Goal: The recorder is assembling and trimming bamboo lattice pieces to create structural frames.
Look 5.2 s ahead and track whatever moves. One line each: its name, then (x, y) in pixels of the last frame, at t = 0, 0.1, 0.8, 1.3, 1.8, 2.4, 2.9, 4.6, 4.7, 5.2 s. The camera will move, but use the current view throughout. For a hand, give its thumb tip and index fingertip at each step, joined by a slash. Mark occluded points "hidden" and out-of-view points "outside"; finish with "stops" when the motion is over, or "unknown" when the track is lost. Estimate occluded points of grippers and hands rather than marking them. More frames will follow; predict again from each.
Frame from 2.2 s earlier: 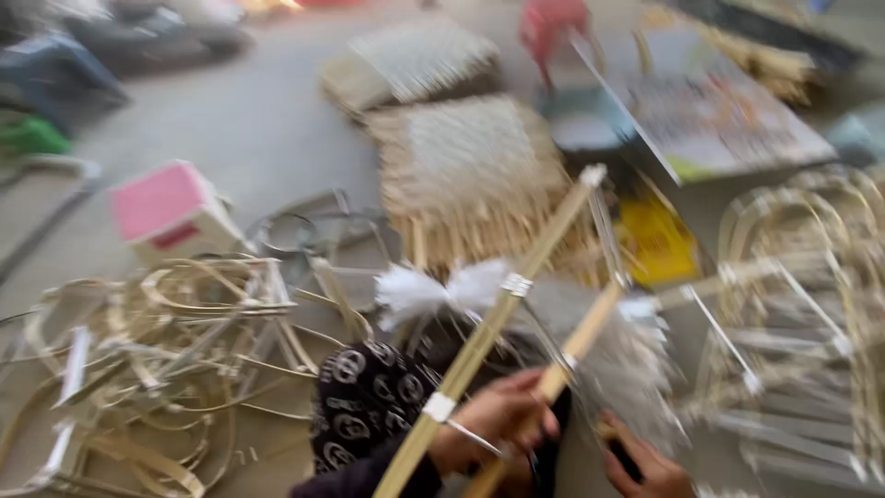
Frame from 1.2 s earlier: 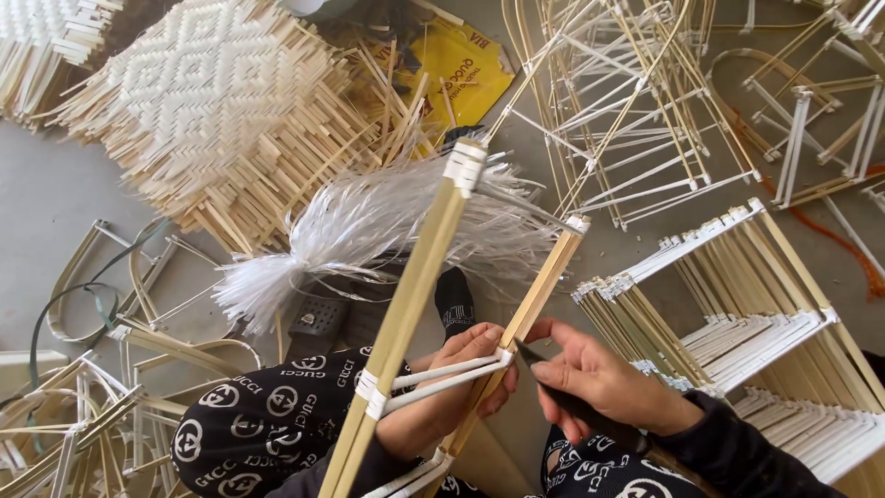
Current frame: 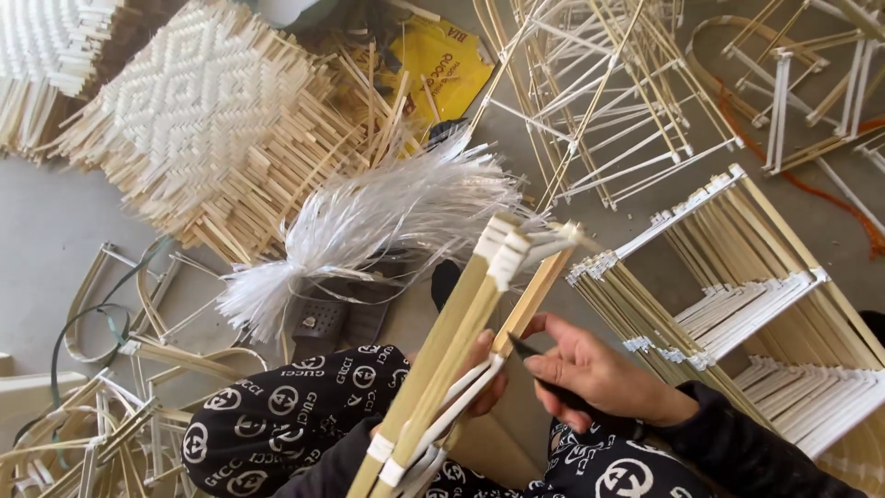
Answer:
U-shaped bamboo frame with white rungs: (440, 401) (450, 394) (444, 418) (538, 443) (514, 431) (501, 439) (472, 445) (430, 421) (408, 423) (402, 374)
dark knife with wooden handle: (588, 405) (581, 406) (596, 394) (559, 416) (523, 383) (557, 397) (592, 412) (572, 343) (565, 325) (520, 283)
left hand: (477, 363)/(490, 380) (484, 354)/(496, 373) (471, 369)/(491, 378) (483, 365)/(495, 393) (486, 350)/(502, 375) (461, 390)/(477, 414) (467, 407)/(476, 412) (463, 428)/(480, 454) (459, 397)/(476, 423) (454, 344)/(472, 361)
right hand: (537, 359)/(516, 336) (532, 363)/(510, 338) (550, 348)/(527, 317) (525, 385)/(520, 373) (529, 388)/(529, 372) (532, 397)/(518, 384) (554, 365)/(533, 335) (558, 362)/(555, 311) (555, 343)/(547, 290) (519, 297)/(497, 255)

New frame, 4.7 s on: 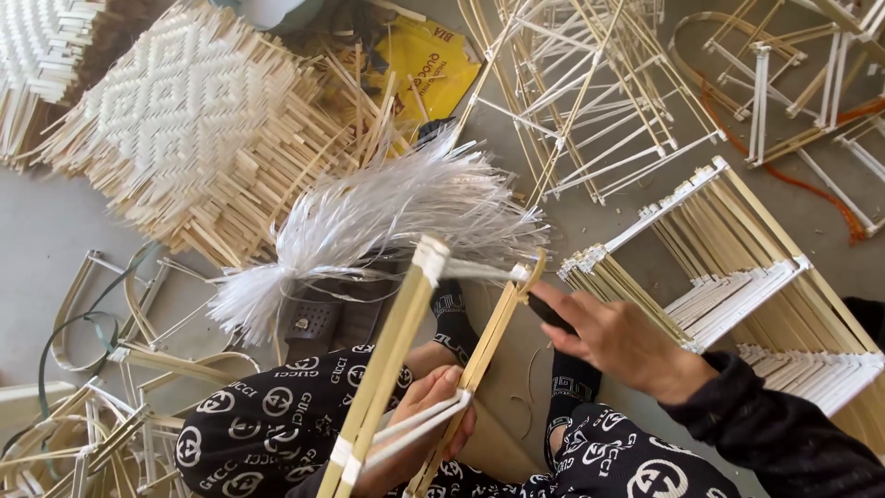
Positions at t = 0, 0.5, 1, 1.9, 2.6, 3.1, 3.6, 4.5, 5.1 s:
U-shaped bamboo frame with white rungs: (401, 422) (393, 373) (338, 337) (406, 358) (394, 196) (421, 177) (451, 174) (466, 365) (430, 282)
dark knife with wooden handle: (556, 318) (510, 278) (493, 231) (581, 361) (616, 340) (638, 296) (626, 302) (556, 321) (729, 328)
left hand: (451, 394)/(469, 419) (446, 340)/(463, 357) (421, 311)/(439, 326) (406, 282)/(428, 280) (330, 196)/(338, 186) (279, 270)/(275, 221) (370, 320)/(309, 215) (429, 259)/(471, 326) (405, 302)/(429, 295)
right hand: (546, 336)/(538, 284) (510, 292)/(486, 250) (478, 255)/(459, 217) (513, 311)/(506, 269) (587, 290)/(556, 261) (589, 259)/(588, 232) (586, 260)/(576, 245) (535, 341)/(525, 331) (703, 200)/(658, 160)

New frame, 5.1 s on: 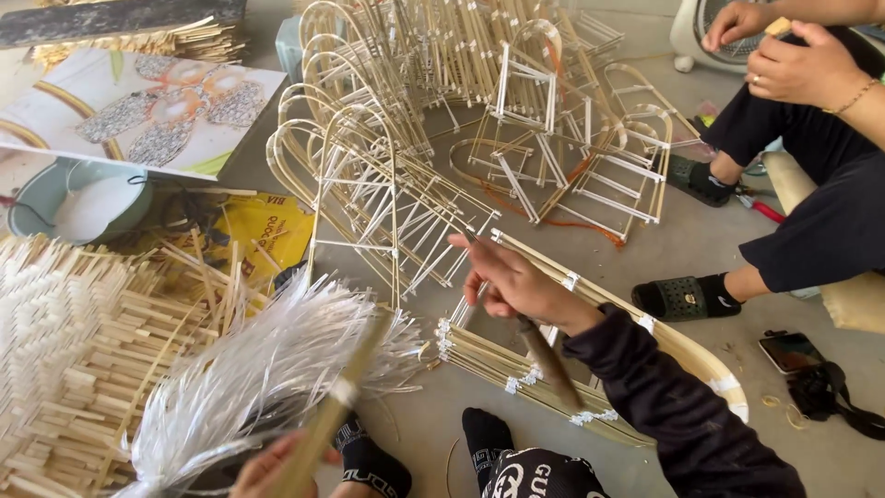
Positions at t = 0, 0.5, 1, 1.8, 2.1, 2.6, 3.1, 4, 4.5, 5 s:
U-shaped bamboo frame with white rungs: (325, 415) (325, 443) (358, 485) (367, 474) (359, 494) (391, 464) (364, 476) (356, 461) (378, 456) (386, 476)
dark knife with wooden handle: (532, 339) (488, 425) (496, 428) (470, 446) (482, 425) (406, 404) (465, 418) (487, 406) (501, 405) (488, 418)
left hand: (304, 448)/(328, 430) (309, 391)/(328, 390) (375, 402)/(395, 404) (363, 412)/(393, 418) (357, 438)/(385, 446) (370, 403)/(393, 417) (365, 418)/(392, 414) (365, 423)/(391, 416) (360, 430)/(402, 410) (377, 389)/(397, 392)
right hand: (471, 262)/(444, 247) (429, 388)/(414, 382) (430, 387)/(413, 385) (428, 423)/(406, 394) (438, 402)/(439, 420) (410, 409)/(386, 392) (417, 398)/(415, 424) (434, 369)/(415, 371) (445, 358)/(427, 359) (446, 383)/(437, 383)

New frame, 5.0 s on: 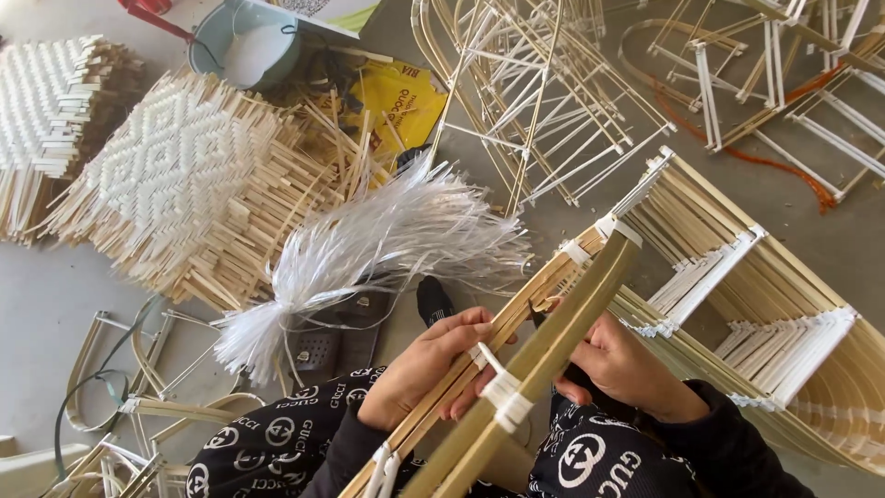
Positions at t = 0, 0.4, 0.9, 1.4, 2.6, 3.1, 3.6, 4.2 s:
U-shaped bamboo frame with white rungs: (470, 408) (481, 406) (471, 428) (473, 410) (438, 439) (429, 421) (443, 442) (433, 437)
dark knife with wooden handle: (595, 387) (517, 343) (530, 357) (526, 335) (554, 398) (571, 395) (565, 414) (561, 398)
left hand: (480, 321)/(500, 328) (491, 315)/(500, 332) (466, 350)/(481, 370) (489, 321)/(503, 328) (434, 368)/(451, 365) (508, 313)/(541, 305) (473, 362)/(499, 358) (466, 358)/(493, 342)
right hand: (557, 334)/(545, 328) (524, 343)/(510, 308) (527, 355)/(510, 345) (532, 343)/(516, 329) (534, 357)/(532, 351) (529, 341)/(511, 329) (528, 359)/(509, 342) (525, 352)/(520, 372)

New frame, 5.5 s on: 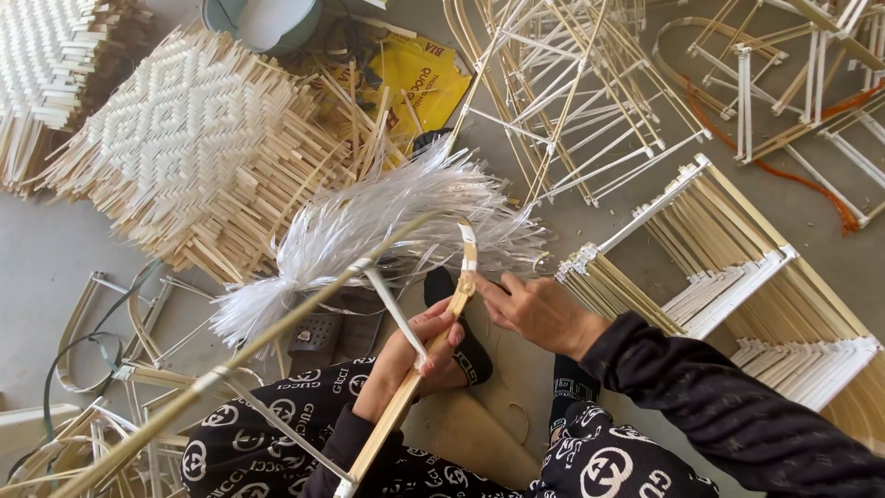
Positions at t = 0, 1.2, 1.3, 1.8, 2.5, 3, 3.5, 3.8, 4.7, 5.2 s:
U-shaped bamboo frame with white rungs: (297, 401) (319, 385) (310, 396) (405, 414) (435, 426) (451, 426) (445, 432) (466, 431) (412, 414) (291, 350)
dark knife with wooden handle: hidden (586, 342) (601, 369) (598, 393) (549, 353) (579, 390) (574, 396) (574, 386) (561, 348) (533, 326)
left hand: (449, 316)/(471, 299) (486, 321)/(505, 314) (485, 313)/(505, 306) (504, 330)/(520, 331) (492, 352)/(518, 342) (512, 336)/(533, 331) (504, 352)/(525, 344) (512, 337)/(532, 333) (499, 342)/(524, 337) (488, 341)/(502, 309)
right hand: (490, 310)/(471, 272) (559, 300)/(525, 304) (557, 312)/(531, 318) (537, 338)/(522, 313) (533, 360)/(516, 341) (538, 349)/(522, 316) (542, 357)/(524, 344) (541, 347)/(528, 343) (542, 368)/(549, 306) (524, 347)/(498, 307)

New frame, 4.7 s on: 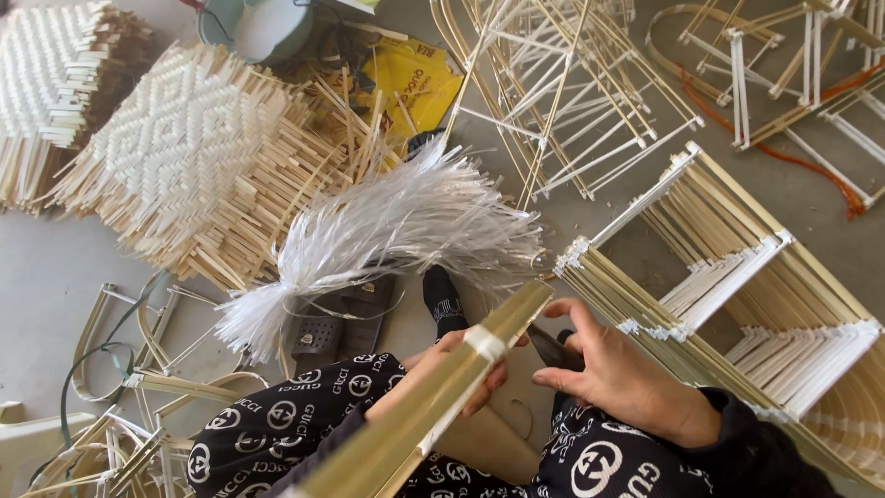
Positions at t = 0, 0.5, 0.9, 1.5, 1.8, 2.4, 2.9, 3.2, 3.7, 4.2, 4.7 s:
U-shaped bamboo frame with white rungs: (408, 422) (288, 360) (247, 397) (468, 178) (438, 111) (384, 165) (386, 177) (387, 182) (421, 117) (600, 164) (622, 169)
dark knife with wooden handle: (557, 353) (529, 330) (507, 314) (544, 316) (548, 314) (550, 320) (546, 320) (548, 321) (549, 305) (579, 329) (606, 335)
left hand: (494, 348)/(521, 342) (485, 346)/(500, 313) (463, 341)/(478, 309) (340, 249)/(343, 242) (298, 214)/(289, 197) (377, 265)/(358, 249) (389, 270)/(369, 255) (394, 276)/(375, 260) (345, 261)/(339, 260) (437, 274)/(428, 273) (449, 309)/(448, 295)
right hand: (538, 373)/(544, 310) (521, 352)/(493, 312) (499, 333)/(470, 306) (528, 320)/(525, 282) (536, 321)/(534, 290) (535, 324)/(533, 291) (533, 329)/(529, 294) (532, 328)/(528, 291) (540, 316)/(532, 279) (553, 256)/(536, 262) (576, 250)/(569, 289)

